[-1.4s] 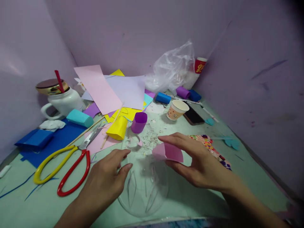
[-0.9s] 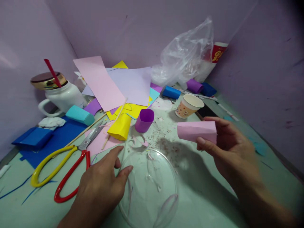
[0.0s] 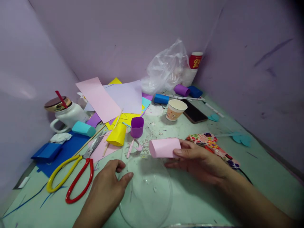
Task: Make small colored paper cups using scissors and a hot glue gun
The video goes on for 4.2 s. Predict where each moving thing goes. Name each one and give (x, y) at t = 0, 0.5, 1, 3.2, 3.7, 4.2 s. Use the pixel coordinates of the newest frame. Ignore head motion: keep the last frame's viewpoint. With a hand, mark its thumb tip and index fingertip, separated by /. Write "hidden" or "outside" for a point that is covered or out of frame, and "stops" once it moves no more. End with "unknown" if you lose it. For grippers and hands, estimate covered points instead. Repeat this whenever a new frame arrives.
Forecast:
pink paper cup: (165, 148) (176, 131) (159, 122) stops
yellow paper cup: (117, 135) (117, 135) (117, 134) (144, 113) stops
left hand: (129, 170)/(123, 166) (138, 166)/(138, 160) (106, 141)/(112, 131) (142, 108)/(138, 106) (108, 96)/(107, 98) (97, 120)/(87, 138)
right hand: (173, 152)/(164, 143) (181, 135)/(175, 127) (159, 123)/(159, 115) unknown

